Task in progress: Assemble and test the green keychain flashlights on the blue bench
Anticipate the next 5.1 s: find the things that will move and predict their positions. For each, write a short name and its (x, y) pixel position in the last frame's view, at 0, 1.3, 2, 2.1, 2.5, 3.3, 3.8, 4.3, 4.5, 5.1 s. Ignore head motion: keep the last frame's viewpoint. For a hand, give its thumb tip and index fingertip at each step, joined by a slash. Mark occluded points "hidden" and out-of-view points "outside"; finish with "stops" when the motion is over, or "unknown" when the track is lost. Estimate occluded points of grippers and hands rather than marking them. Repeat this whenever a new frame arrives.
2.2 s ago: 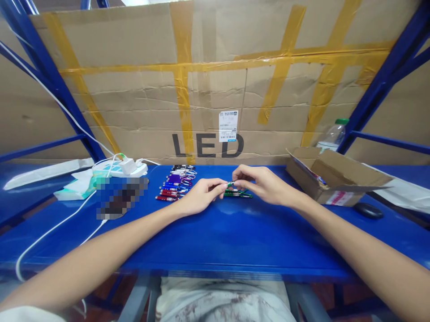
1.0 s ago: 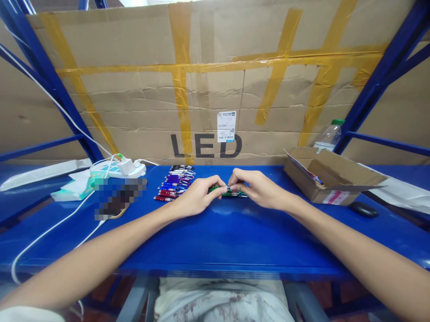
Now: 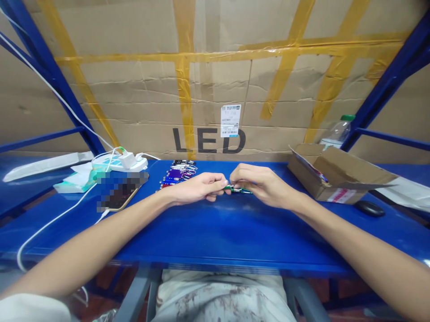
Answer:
green keychain flashlight: (227, 187) (221, 179) (223, 179) (223, 180) (226, 182) (227, 203) (229, 204) (226, 194) (228, 186) (234, 183)
left hand: (234, 181)/(227, 191) (231, 175)/(226, 183) (227, 178)/(224, 182) (227, 179)/(224, 183) (232, 183)/(229, 186) (234, 205)/(229, 203) (232, 207)/(228, 203) (232, 197)/(230, 194) (232, 188)/(228, 185) (203, 149)/(217, 163)
right hand: (237, 184)/(232, 190) (233, 176)/(236, 179) (227, 177)/(236, 180) (227, 177)/(235, 180) (234, 181)/(234, 178) (243, 193)/(247, 194) (242, 193)/(247, 195) (232, 200)/(237, 198) (233, 195)/(240, 191) (232, 184)/(235, 192)

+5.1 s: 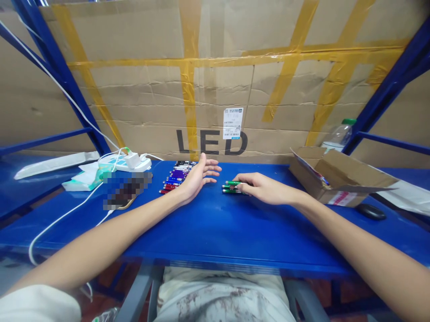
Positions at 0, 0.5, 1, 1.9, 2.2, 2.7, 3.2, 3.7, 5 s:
right hand: (233, 185)/(236, 192) (235, 183)/(234, 185) (236, 182)/(234, 183) (236, 184)/(230, 185) (234, 185)/(230, 187) (234, 186)/(230, 188) (234, 187)/(229, 188) (233, 187)/(231, 191) (234, 189)/(231, 192)

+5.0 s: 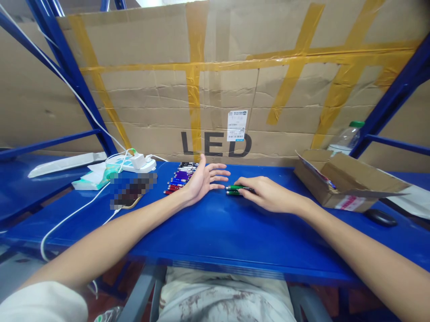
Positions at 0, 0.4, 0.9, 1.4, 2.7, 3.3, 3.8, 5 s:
green keychain flashlight: (236, 194) (235, 194) (243, 202) (244, 210) stops
right hand: (238, 190)/(236, 194) (242, 198)/(246, 200) (242, 197)/(245, 198) (238, 197)/(240, 199) (237, 187)/(239, 193) (238, 189)/(241, 195) (238, 188)/(237, 191) (238, 191)/(231, 192)

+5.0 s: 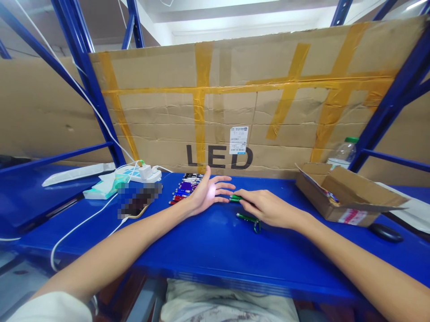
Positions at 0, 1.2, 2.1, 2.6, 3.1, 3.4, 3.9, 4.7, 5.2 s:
green keychain flashlight: (239, 201) (239, 210) (241, 214) stops
right hand: (241, 203)/(234, 204) (239, 202)/(242, 210) (241, 201)/(240, 203) (239, 202)/(232, 201) (241, 203)/(231, 201) (241, 204)/(230, 201) (240, 202)/(227, 194) stops

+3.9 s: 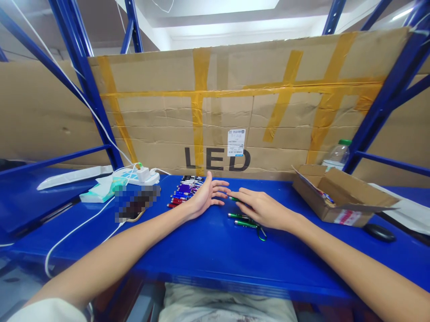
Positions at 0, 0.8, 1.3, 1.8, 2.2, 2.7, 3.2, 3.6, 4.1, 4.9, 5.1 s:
green keychain flashlight: (237, 199) (236, 198) (236, 197) (236, 197) (237, 197) (239, 198) (241, 207) (244, 210) (241, 210) (235, 206) (235, 206)
green keychain flashlight: (245, 224) (245, 224) (245, 224) (245, 224) (245, 224) (245, 224) (245, 224) (247, 224) (244, 219) (238, 213) (238, 213)
left hand: (211, 170)/(229, 185) (211, 170)/(229, 185) (211, 169)/(230, 184) (211, 169)/(230, 184) (211, 168)/(231, 184) (211, 169)/(231, 186) (234, 194)/(232, 196) (242, 226)/(243, 210) (235, 218)/(237, 210) (234, 214)/(236, 205) (234, 214)/(237, 207)
right hand: (238, 204)/(226, 196) (239, 204)/(224, 194) (241, 202)/(225, 192) (241, 202)/(225, 193) (241, 202)/(223, 192) (243, 202)/(226, 194) (243, 211)/(231, 202) (243, 212)/(238, 208) (248, 204)/(248, 203) (248, 209)/(249, 212) (248, 210)/(250, 213)

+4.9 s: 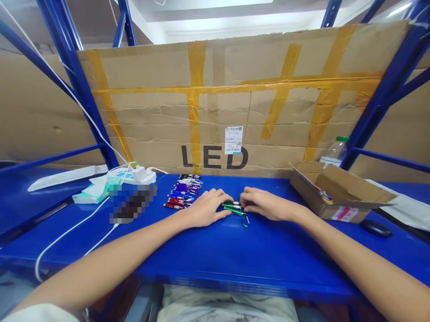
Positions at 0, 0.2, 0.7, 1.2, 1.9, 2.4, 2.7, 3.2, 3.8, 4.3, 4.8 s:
right hand: (246, 207)/(246, 211) (245, 208)/(247, 211) (248, 205)/(246, 209) (249, 208)/(246, 208) (246, 210)/(243, 211) (247, 211)/(244, 212) (246, 211)/(246, 212) (238, 222)/(233, 203) (241, 215)/(240, 205) (241, 212)/(241, 207) (241, 211)/(247, 207)

